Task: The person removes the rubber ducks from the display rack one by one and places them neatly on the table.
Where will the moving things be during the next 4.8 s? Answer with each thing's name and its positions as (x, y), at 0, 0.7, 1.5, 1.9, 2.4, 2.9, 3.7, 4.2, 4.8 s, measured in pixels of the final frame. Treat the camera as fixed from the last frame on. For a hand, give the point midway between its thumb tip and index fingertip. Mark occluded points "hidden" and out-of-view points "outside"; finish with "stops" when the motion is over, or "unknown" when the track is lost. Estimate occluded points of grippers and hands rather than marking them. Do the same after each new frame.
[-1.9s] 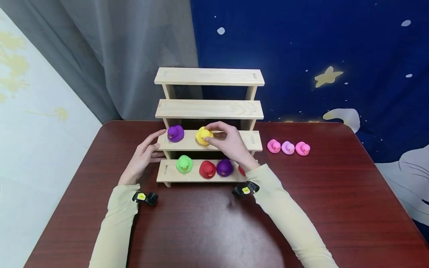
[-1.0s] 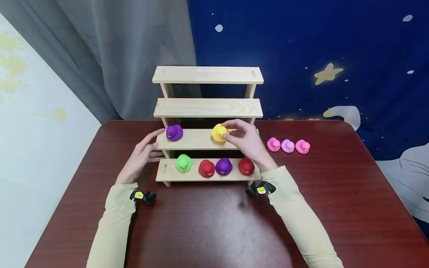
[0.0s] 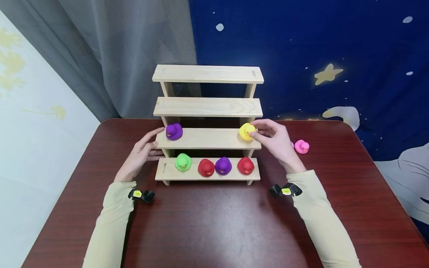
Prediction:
yellow rubber duck: (247, 132) (264, 133) (281, 138) (290, 140) (301, 141) (309, 140) (320, 143) (317, 147) (316, 147)
right hand: (247, 128) (265, 130) (282, 136) (292, 138) (302, 139) (311, 138) (321, 141) (320, 145) (318, 145)

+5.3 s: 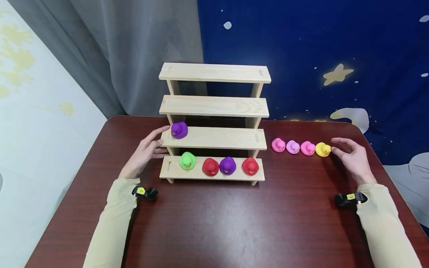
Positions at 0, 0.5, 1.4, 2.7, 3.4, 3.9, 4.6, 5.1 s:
right hand: (329, 142) (321, 136) (287, 130) (227, 134) (204, 133) (184, 131) (171, 130) (169, 130)

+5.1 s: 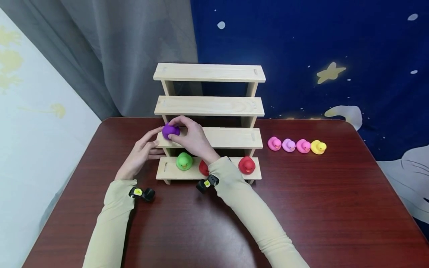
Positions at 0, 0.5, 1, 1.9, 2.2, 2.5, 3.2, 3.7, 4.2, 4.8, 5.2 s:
purple rubber duck: (171, 132) (173, 136) (179, 134) (213, 133) (223, 133) (233, 131) (258, 132) (274, 132) (283, 139) (281, 151) (279, 156)
right hand: (164, 131) (169, 133) (176, 131) (213, 129) (224, 129) (234, 128) (261, 129) (278, 130) (286, 137) (283, 148) (280, 153)

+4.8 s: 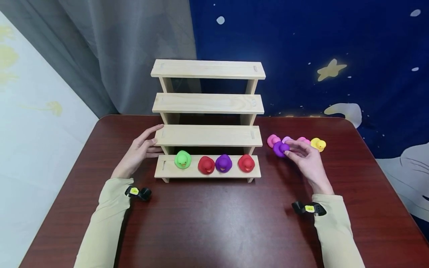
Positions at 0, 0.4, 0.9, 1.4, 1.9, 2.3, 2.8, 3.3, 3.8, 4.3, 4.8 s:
right hand: (283, 146) (280, 151) (279, 155) (279, 154) (278, 149) (266, 150) (251, 158) (245, 164) (243, 164) (245, 164) (252, 162)

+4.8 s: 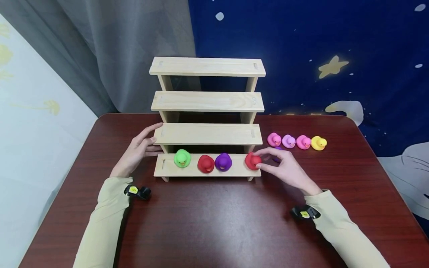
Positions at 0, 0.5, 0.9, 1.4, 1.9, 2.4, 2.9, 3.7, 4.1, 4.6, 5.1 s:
red rubber duck: (253, 161) (267, 160) (280, 157) (292, 158) (296, 158) stops
right hand: (252, 161) (267, 159) (280, 156) (293, 157) (295, 157) (294, 155) (294, 154) (291, 146) (282, 144) (263, 149) (252, 154)

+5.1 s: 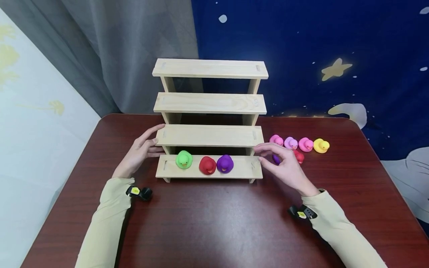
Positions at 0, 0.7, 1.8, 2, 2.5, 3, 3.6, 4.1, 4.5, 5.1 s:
purple rubber duck: (225, 164) (225, 164) (226, 164) (229, 164) (238, 164) (248, 165) (264, 163) (287, 157) (307, 152) (315, 157)
right hand: (254, 156) (231, 164) (223, 164) (226, 164) (237, 165) (248, 166) (264, 164) (289, 158) (309, 152) (319, 156)

